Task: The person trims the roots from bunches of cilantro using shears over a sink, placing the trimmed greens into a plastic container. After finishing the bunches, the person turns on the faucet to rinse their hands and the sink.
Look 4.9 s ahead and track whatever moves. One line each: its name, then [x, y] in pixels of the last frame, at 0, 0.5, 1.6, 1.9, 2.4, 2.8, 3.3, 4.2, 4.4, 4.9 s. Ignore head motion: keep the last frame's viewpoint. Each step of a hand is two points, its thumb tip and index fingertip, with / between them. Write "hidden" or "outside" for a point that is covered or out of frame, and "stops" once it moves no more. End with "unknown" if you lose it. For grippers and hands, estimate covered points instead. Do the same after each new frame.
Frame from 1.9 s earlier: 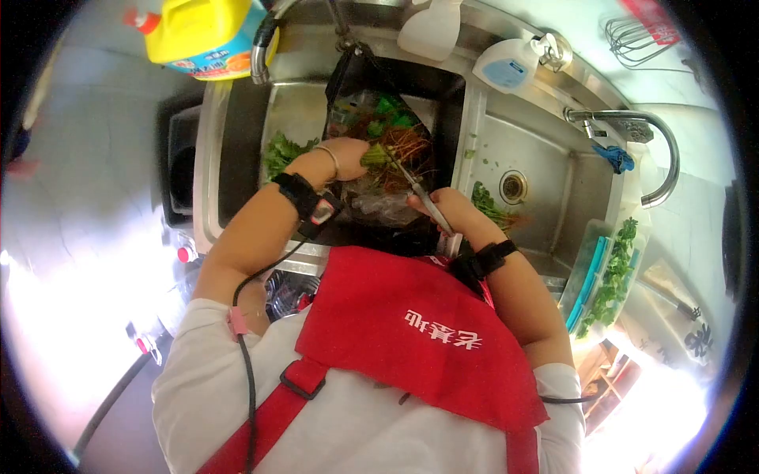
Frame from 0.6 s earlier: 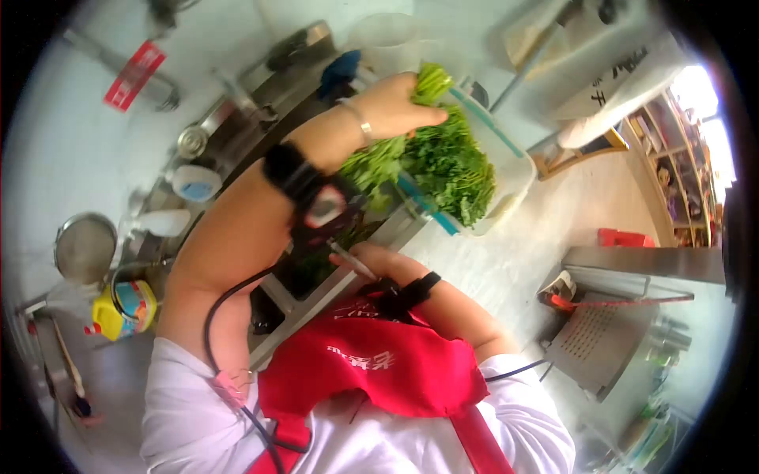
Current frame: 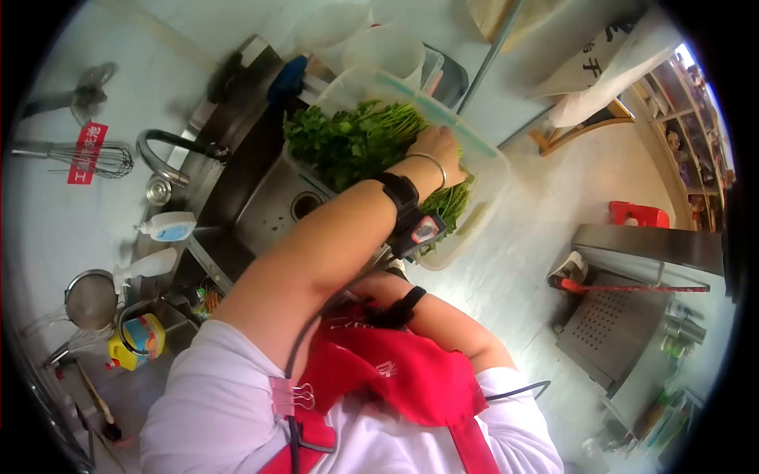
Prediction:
steel kitchen shears: [330, 273] [344, 256] [337, 256] [272, 266] [160, 331] [161, 340] [168, 326] [181, 319] [172, 309] [177, 315]
bunch of cilantro: [292, 274] [292, 274] [305, 254] [211, 271] [176, 365] [173, 375] [178, 361] [186, 349] [184, 354] [184, 357]
left hand: [455, 168]/[443, 135] [255, 182]/[252, 176] [304, 243]/[297, 237] [206, 259]/[217, 247] [174, 355]/[168, 342] [180, 354]/[164, 346] [187, 344]/[176, 337] [190, 337]/[184, 323] [183, 344]/[184, 332] [187, 351]/[183, 337]
right hand: [325, 275]/[323, 258] [327, 255]/[340, 268] [324, 266]/[339, 275] [263, 284]/[284, 285] [169, 355]/[176, 343] [169, 356]/[167, 347] [176, 340]/[174, 332] [186, 333]/[185, 318] [183, 328]/[179, 318] [171, 319]/[174, 312]

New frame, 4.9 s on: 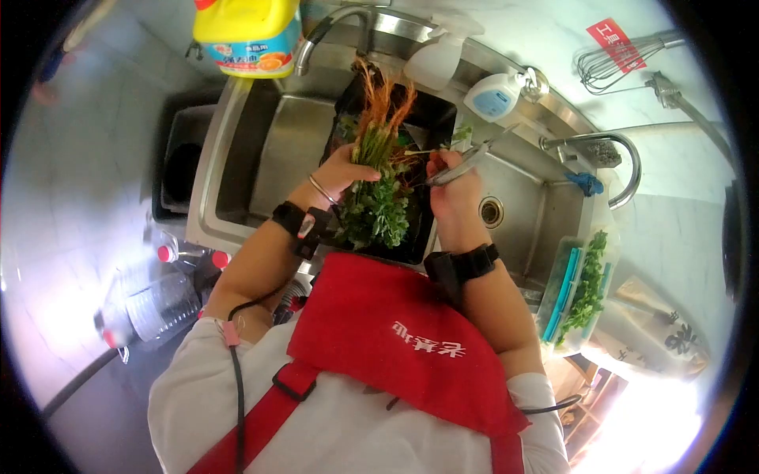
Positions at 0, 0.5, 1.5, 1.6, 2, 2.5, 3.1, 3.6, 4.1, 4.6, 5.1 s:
steel kitchen shears: [465, 165] [438, 164] [422, 203] [421, 203] [415, 203] [401, 203] [402, 200] [406, 199] [405, 200] [408, 200] [425, 197]
bunch of cilantro: [376, 173] [389, 171] [359, 179] [360, 180] [358, 185] [347, 195] [342, 191] stops
left hand: [378, 171]/[385, 151] [403, 164]/[404, 143] [374, 152]/[373, 159] [372, 149]/[372, 158] [375, 156]/[368, 161] [358, 169]/[353, 165] [354, 162]/[347, 156] [356, 153]/[354, 156] [358, 153]/[356, 161] [366, 161]/[363, 166] [367, 153]/[359, 157]
right hand: [447, 148]/[452, 148] [412, 163]/[408, 161] [410, 213]/[417, 212] [412, 208]/[418, 211] [405, 208]/[411, 210] [390, 201]/[406, 226] [389, 197]/[409, 223] [395, 198]/[410, 220] [395, 202]/[407, 222] [400, 204]/[409, 214] [410, 208]/[427, 214]

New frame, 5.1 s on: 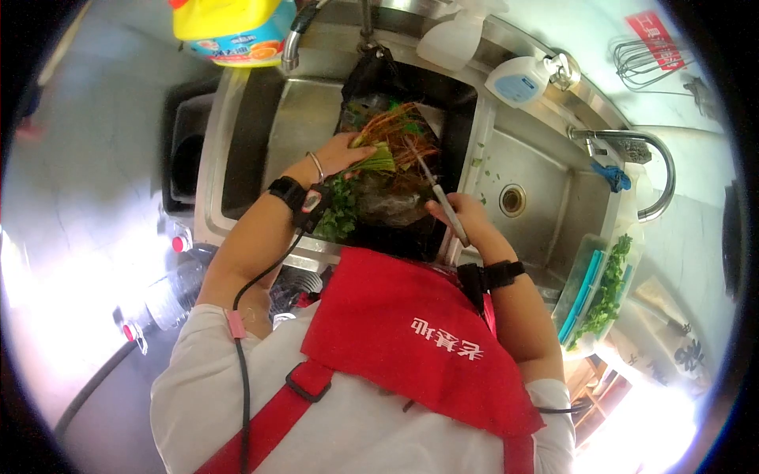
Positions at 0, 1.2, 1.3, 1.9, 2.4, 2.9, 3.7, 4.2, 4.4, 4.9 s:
steel kitchen shears: [440, 194] [447, 138] [439, 136] [438, 132] [458, 147] [453, 142] [450, 191] [441, 196] [438, 198] [431, 200]
bunch of cilantro: [351, 181] [372, 189] [372, 189] [379, 194] [382, 194] [370, 185] [366, 187] [366, 198] [361, 199] [348, 204]
left hand: [376, 147]/[368, 149] [389, 167]/[402, 167] [390, 166]/[404, 166] [400, 172]/[403, 161] [401, 175]/[406, 167] [387, 156]/[392, 163] [390, 153]/[393, 166] [391, 171]/[401, 176] [387, 176]/[396, 182] [379, 184]/[370, 196]
right hand: [424, 207]/[442, 212] [419, 149]/[439, 142] [414, 152]/[430, 146] [425, 158]/[439, 149] [432, 155]/[442, 146] [442, 158]/[456, 154] [441, 206]/[456, 194] [430, 207]/[448, 197] [428, 210]/[442, 203] [426, 216]/[445, 206]

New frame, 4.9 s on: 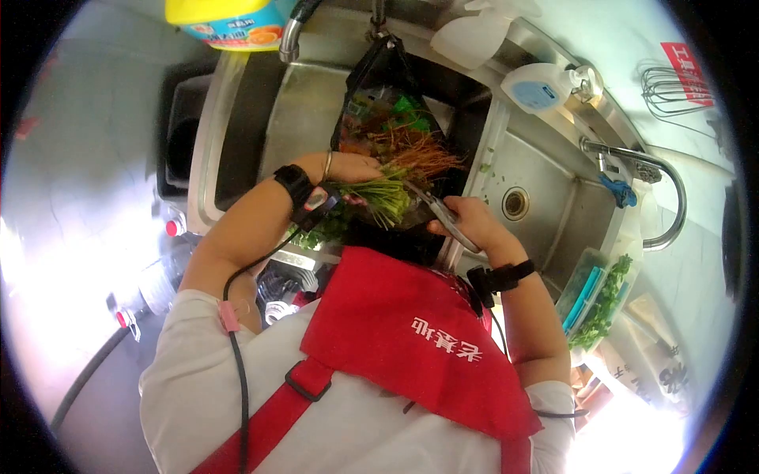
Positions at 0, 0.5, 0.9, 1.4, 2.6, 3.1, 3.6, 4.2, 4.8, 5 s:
steel kitchen shears: [434, 207] [431, 207] [435, 197] [468, 217] [586, 377] [581, 372] [571, 369] [563, 374] stops
bunch of cilantro: [346, 200] [345, 198] [343, 193] [345, 178] [623, 319] [608, 281] stops
left hand: [381, 185]/[371, 196] [381, 183]/[367, 192] [369, 175]/[370, 176] [330, 96]/[378, 140] [632, 326]/[635, 312] [607, 307]/[625, 286] [607, 265]/[607, 254] [611, 201]/[626, 191] [566, 192]/[580, 174] [546, 194]/[555, 182]
right hand: [427, 224]/[448, 214] [420, 220]/[447, 214] [423, 208]/[449, 208] [456, 231]/[466, 237] [586, 382]/[571, 379] [579, 375]/[569, 374] [571, 358]/[566, 360] [568, 360]/[563, 354] [562, 358]/[560, 355] [561, 356]/[560, 355]

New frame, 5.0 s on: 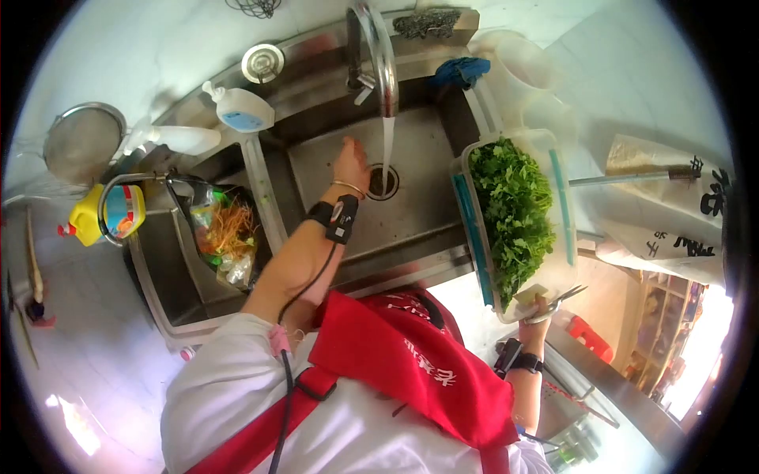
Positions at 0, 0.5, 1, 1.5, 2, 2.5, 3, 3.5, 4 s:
steel kitchen shears: [550, 307] [552, 306] [549, 305] [553, 307] [581, 306] [388, 236] [366, 221] [396, 201] [389, 208]
left hand: [371, 155]/[363, 139] [383, 155]/[397, 158] [393, 152]/[394, 156] [386, 158]/[386, 165] [386, 158]/[387, 174] [381, 242]/[397, 223] [353, 203]/[369, 217] [385, 171]/[394, 181] [357, 156]/[371, 167]
right hand: [538, 293]/[538, 292] [540, 294]/[538, 290] [527, 299]/[535, 288] [551, 293]/[542, 287] [570, 300]/[567, 292] [371, 255]/[386, 228] [379, 210]/[357, 221] [425, 196]/[391, 204] [390, 226]/[406, 209]

